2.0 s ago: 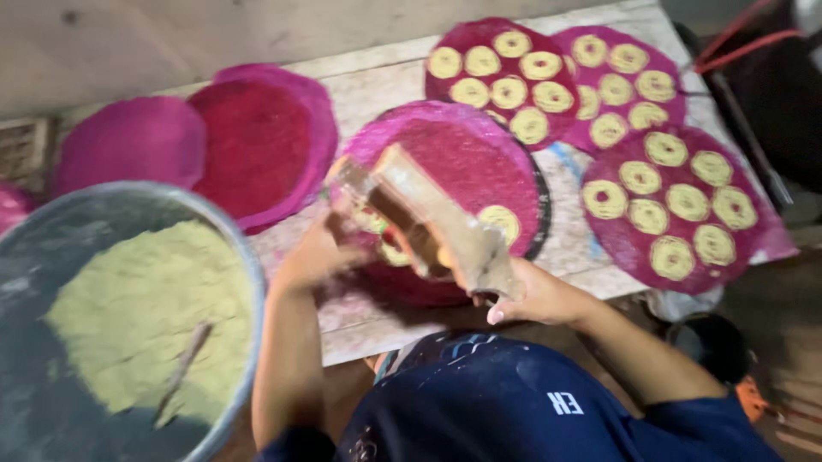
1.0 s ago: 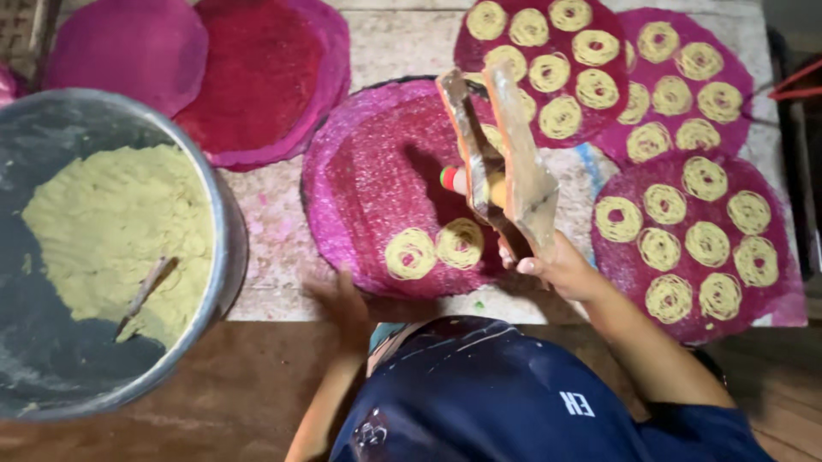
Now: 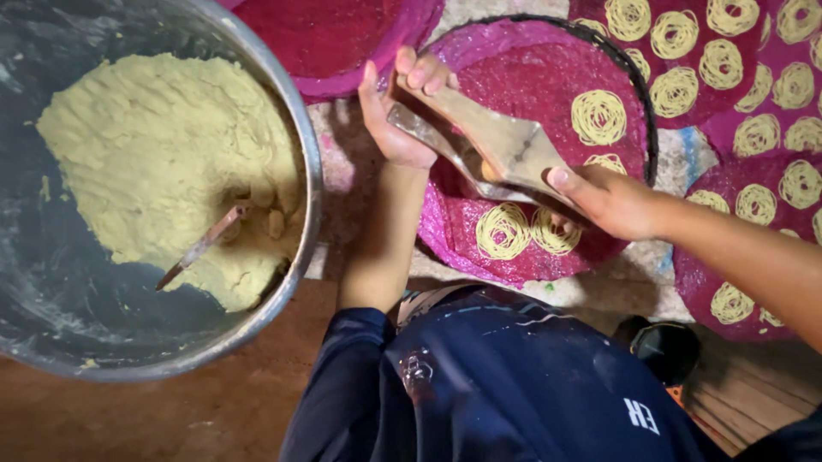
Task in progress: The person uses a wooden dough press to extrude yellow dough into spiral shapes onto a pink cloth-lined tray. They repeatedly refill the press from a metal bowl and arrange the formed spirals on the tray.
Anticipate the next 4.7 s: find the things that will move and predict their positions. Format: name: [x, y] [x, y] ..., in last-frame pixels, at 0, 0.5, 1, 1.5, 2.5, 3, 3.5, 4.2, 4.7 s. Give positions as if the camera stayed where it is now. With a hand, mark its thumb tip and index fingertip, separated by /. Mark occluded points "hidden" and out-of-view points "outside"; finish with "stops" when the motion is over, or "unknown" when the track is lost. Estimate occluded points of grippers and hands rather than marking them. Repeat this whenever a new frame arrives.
wooden dough press: [501, 151] [503, 151] [512, 140] [490, 119] [533, 113] [459, 152] [473, 147] [491, 111] [486, 95]
left hand: [369, 67]/[402, 75] [347, 59]/[390, 70] [351, 45]/[399, 54] [443, 128]/[461, 112] [320, 144]/[322, 76] [315, 82]/[360, 99] [317, 73]/[366, 90] [346, 37]/[389, 45] [430, 156]/[433, 112]
right hand: [555, 168]/[558, 212] [560, 167]/[569, 212] [563, 157]/[581, 204] [552, 146]/[554, 167] [586, 154]/[572, 193] [515, 158]/[522, 180] [526, 149]/[541, 189] [550, 118]/[555, 147] [537, 120]/[545, 142]

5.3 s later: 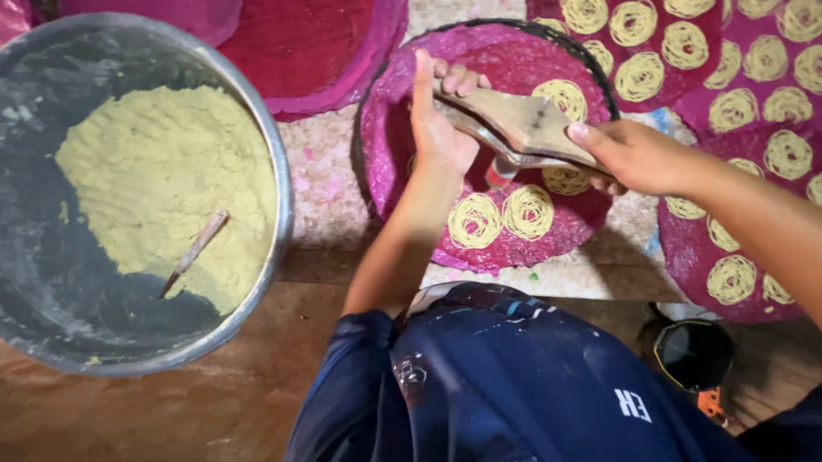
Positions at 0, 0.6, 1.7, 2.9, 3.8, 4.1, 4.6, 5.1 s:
wooden dough press: [524, 131] [507, 117] [569, 81] [443, 260] [16, 359] [72, 346] [30, 348] [26, 351]
narrow wooden spatula: [194, 253] [194, 253] [194, 253] [194, 253] [194, 253] [194, 253] [182, 270] [203, 258]
scrap of yellow dough: hidden hidden hidden hidden [205, 185] outside hidden hidden
left hand: [415, 56]/[436, 75] [423, 47]/[433, 70] [513, 121]/[499, 105] [422, 316]/[447, 307] [50, 354]/[15, 332] [92, 310]/[25, 311] [58, 316]/outside [55, 318]/outside
right hand: [570, 131]/[581, 176] [560, 121]/[560, 136] [601, 127]/[601, 115] [540, 149]/[525, 136] [237, 163]/[218, 166] [3, 325]/outside [182, 255]/[165, 235] [147, 222]/[159, 216]

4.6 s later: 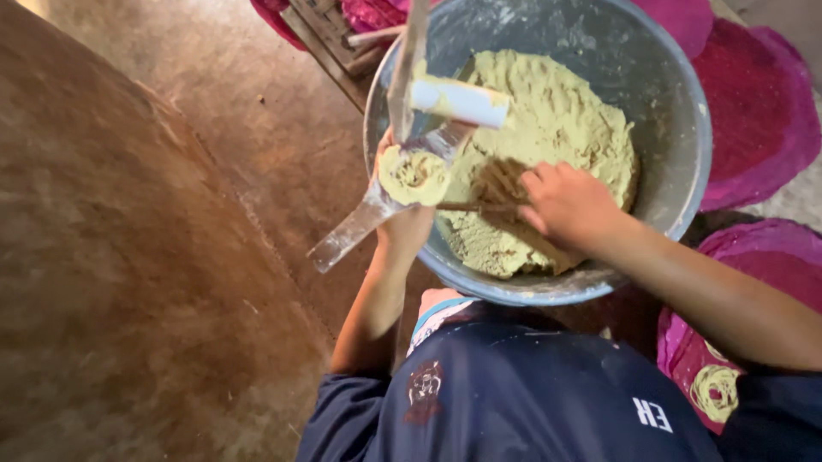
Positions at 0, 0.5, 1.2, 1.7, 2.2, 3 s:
wooden dough press: [411, 167] [410, 167] [447, 180] [526, 216] [505, 208] [521, 204]
narrow wooden spatula: [495, 208] [532, 220] [597, 241] [645, 231] [660, 247] [661, 230]
left hand: [445, 167]/[403, 122] [444, 167]/[403, 124] [479, 189]/[449, 142] [538, 237]/[538, 196] [516, 226]/[533, 184] [536, 219]/[552, 182]
right hand: [522, 204]/[522, 182] [494, 156]/[503, 160] [624, 255]/[596, 235] [621, 257]/[615, 241] [661, 269]/[653, 254] [613, 245]/[609, 231]

